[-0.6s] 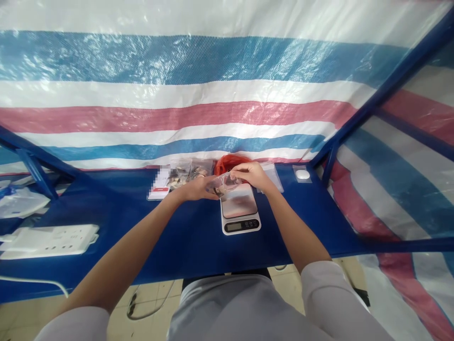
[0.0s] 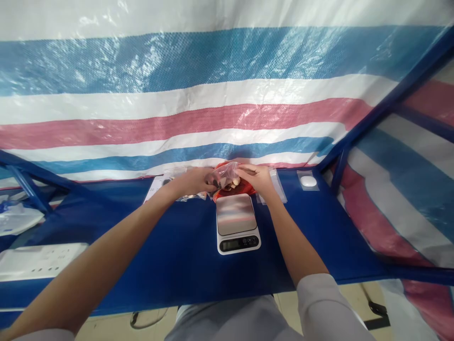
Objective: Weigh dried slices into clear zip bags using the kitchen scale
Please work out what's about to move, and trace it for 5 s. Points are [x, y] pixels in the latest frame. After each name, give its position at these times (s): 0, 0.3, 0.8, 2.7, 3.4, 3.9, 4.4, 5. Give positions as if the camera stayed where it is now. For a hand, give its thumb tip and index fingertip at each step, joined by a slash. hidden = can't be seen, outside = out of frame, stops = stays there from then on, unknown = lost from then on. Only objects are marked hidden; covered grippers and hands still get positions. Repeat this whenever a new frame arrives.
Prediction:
clear zip bag: [224, 176] [227, 173] [230, 166] [221, 164] [220, 166] stops
left hand: [216, 189]/[220, 184] [216, 182]/[219, 181] [214, 165]/[214, 164] [212, 157]/[213, 160] [213, 157]/[212, 160] [211, 157]/[210, 161] [207, 161]/[205, 166] [206, 163]/[205, 167]
right hand: [236, 172]/[236, 170] [238, 169]/[236, 172] [245, 160]/[244, 161] [234, 165]/[232, 167] [233, 172]/[233, 175] [230, 170]/[229, 172] stops

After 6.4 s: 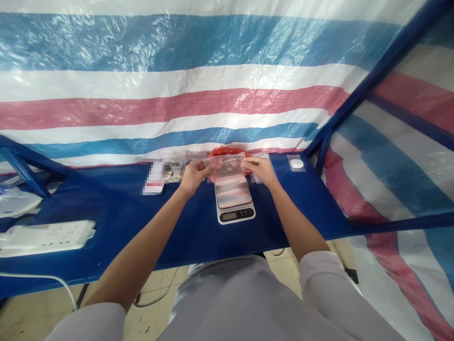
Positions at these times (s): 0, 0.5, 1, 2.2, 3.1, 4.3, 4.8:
clear zip bag: [228, 170] [231, 180] [255, 171] [264, 166] stops
left hand: [218, 166]/[215, 163] [241, 169]/[235, 174] [255, 165]/[251, 165] [266, 183]/[265, 180] [263, 181]/[263, 181] [269, 183]/[267, 180] [251, 184]/[250, 180]
right hand: [242, 163]/[240, 164] [243, 168]/[243, 168] [263, 163]/[261, 163] [266, 154]/[265, 157] [260, 163]/[256, 159] [264, 163]/[258, 159] [264, 180]/[258, 176]

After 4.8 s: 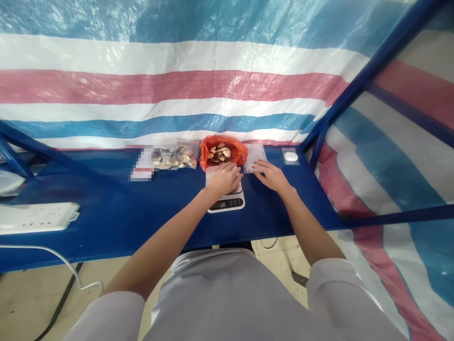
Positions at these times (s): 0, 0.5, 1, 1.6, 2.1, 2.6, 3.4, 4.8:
left hand: [241, 174]/[241, 170] [199, 178]/[199, 171] [199, 183]/[196, 171] [199, 183]/[196, 172] [183, 166]/[185, 159] [175, 160]/[177, 151] [185, 160]/[192, 155] [177, 149]/[180, 146]
right hand: [255, 171]/[250, 167] [246, 180]/[243, 173] [245, 181]/[242, 173] [245, 181]/[242, 173] [248, 171]/[244, 166] [245, 171]/[242, 167] [245, 172]/[242, 167] [242, 168]/[237, 163]

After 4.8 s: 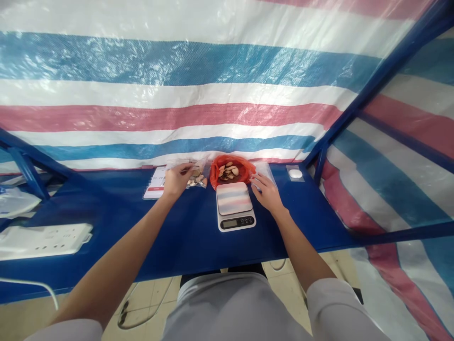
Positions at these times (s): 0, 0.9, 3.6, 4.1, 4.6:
clear zip bag: [196, 174] [221, 181] stops
left hand: [194, 169]/[196, 166] [210, 182]/[206, 181] [219, 173]/[214, 177] [225, 172]/[220, 178] [224, 177]/[222, 180]
right hand: [253, 185]/[248, 181] [231, 175]/[230, 175] [222, 173]/[223, 177] [221, 178]/[221, 180] [222, 179]/[221, 181]

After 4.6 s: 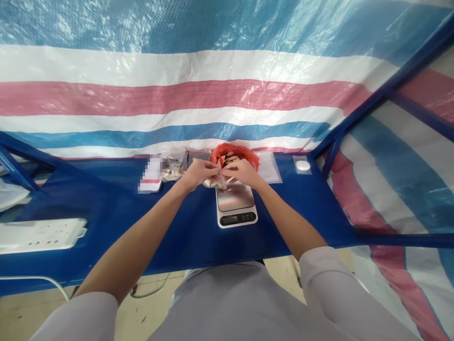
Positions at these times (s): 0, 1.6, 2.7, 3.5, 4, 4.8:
clear zip bag: [218, 177] [218, 175] [220, 177] [226, 157] [230, 152] [233, 150]
left hand: [223, 171]/[221, 174] [221, 167]/[211, 173] [214, 191]/[217, 178] [219, 162]/[218, 155] [223, 153]/[220, 147] [230, 140]/[228, 139]
right hand: [221, 173]/[221, 176] [224, 168]/[224, 168] [229, 166]/[226, 165] [237, 153]/[235, 156] [241, 146]/[238, 146] [242, 147]/[239, 152]

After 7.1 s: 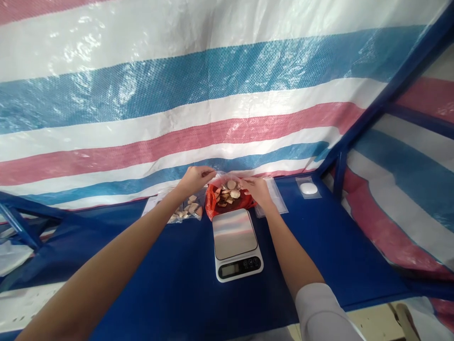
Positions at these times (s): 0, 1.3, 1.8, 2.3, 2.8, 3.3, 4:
left hand: [216, 174]/[214, 179] [221, 168]/[219, 172] [223, 168]/[221, 175] [220, 172]/[217, 174] [219, 168]/[216, 173] [216, 168]/[214, 172] [209, 181]/[207, 184]

